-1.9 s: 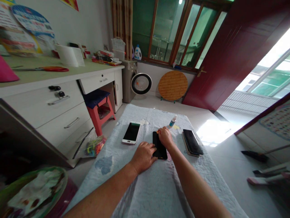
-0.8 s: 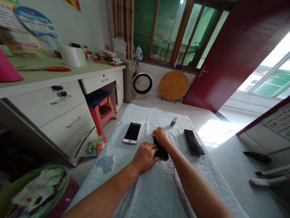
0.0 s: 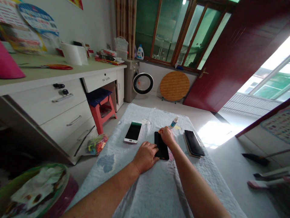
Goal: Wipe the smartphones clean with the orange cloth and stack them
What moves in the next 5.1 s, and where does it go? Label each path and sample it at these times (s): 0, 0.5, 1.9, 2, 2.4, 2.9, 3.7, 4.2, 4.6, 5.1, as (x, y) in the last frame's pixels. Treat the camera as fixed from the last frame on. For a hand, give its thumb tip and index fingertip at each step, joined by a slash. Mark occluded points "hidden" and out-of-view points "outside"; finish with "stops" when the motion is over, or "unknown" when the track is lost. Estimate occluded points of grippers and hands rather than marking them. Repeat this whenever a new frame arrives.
small orange cloth: (160, 131) hidden (158, 155) (160, 157) (160, 155) (164, 157) (166, 141) (160, 152) (167, 147) (167, 140)
left hand: (160, 160)/(159, 152) (158, 158)/(158, 141) (159, 159)/(159, 150) stops
right hand: (161, 131)/(159, 132) (158, 144)/(156, 146) (160, 156)/(156, 159) (163, 157)/(158, 160) (163, 156)/(159, 157) (168, 157)/(163, 159) (166, 141)/(164, 140) (163, 152)/(159, 154) (170, 148)/(166, 148) (167, 141)/(165, 140)

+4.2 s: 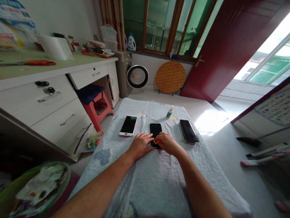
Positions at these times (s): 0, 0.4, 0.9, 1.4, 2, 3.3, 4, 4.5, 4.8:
small orange cloth: (155, 142) (163, 137) (162, 130) (167, 146) (154, 150) (156, 149) (159, 148) (158, 148) (162, 149)
right hand: (159, 142)/(154, 144) (165, 138)/(161, 138) (163, 132)/(161, 130) (166, 143)/(164, 144) (155, 150)/(155, 153) (157, 149)/(157, 151) (160, 148)/(158, 151) (159, 148)/(159, 150) (162, 148)/(162, 149)

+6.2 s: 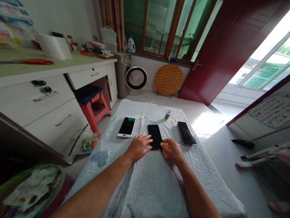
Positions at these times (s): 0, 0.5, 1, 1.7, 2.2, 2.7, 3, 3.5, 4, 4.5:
small orange cloth: (165, 150) (166, 147) (166, 147) (161, 150) (161, 150) (161, 151) (161, 151) (160, 142) (157, 143) (154, 138)
left hand: (151, 148)/(154, 141) (152, 149)/(152, 140) (156, 149)/(155, 140) (154, 144)/(154, 134) (151, 142)/(153, 133) (151, 146)/(153, 135) (153, 150)/(154, 140) (153, 151)/(151, 141) stops
right hand: (163, 143)/(163, 145) (163, 141)/(162, 142) (164, 141)/(164, 142) (158, 145)/(158, 146) (158, 144)/(157, 145) (159, 145)/(157, 146) (159, 146)/(157, 147) (160, 141)/(158, 141) (158, 145)/(154, 144) (155, 138)/(152, 140)

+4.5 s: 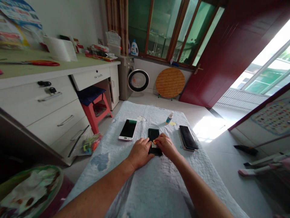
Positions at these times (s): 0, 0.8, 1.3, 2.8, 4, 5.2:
small orange cloth: (155, 142) (152, 149) (157, 141) (157, 128) hidden (160, 133)
right hand: (157, 142)/(154, 144) (154, 149)/(150, 152) (159, 141)/(155, 142) (158, 128)/(155, 129) (151, 127)/(150, 128) (161, 134)/(159, 134)

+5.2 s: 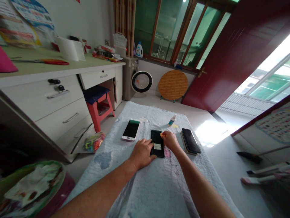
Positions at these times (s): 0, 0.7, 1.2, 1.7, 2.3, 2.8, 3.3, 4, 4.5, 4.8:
small orange cloth: (163, 134) (162, 147) (159, 131) (151, 131) (151, 131) (151, 132) (161, 131) (157, 131) (154, 130) (159, 129)
right hand: (163, 136)/(162, 135) (164, 146)/(162, 149) (160, 131)/(158, 133) (153, 131)/(150, 133) (152, 137)/(150, 140) (152, 132)/(150, 134) (161, 131)/(160, 134) (152, 138)/(149, 139) (155, 130)/(153, 132) (160, 130)/(158, 133)

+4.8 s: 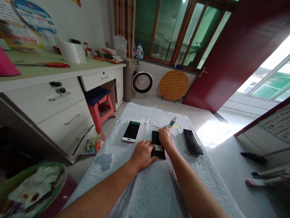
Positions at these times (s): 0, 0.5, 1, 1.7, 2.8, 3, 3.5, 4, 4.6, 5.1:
small orange cloth: (160, 130) (153, 138) (159, 135) (160, 137) hidden hidden hidden hidden (153, 155) (157, 148)
left hand: (158, 159)/(156, 147) (158, 159)/(156, 147) (158, 159)/(156, 147) (158, 159)/(156, 148) (157, 158)/(154, 136) (156, 158)/(153, 134) (156, 158)/(153, 133) (157, 157)/(154, 133) (154, 157)/(156, 136) (156, 159)/(155, 137)
right hand: (161, 131)/(159, 134) (154, 137)/(151, 138) (159, 136)/(157, 138) (161, 138)/(158, 139) (153, 139)/(151, 142) (152, 145)/(150, 148) (153, 142)/(150, 145) (151, 149)/(149, 150) (155, 153)/(149, 156) (158, 148)/(155, 149)

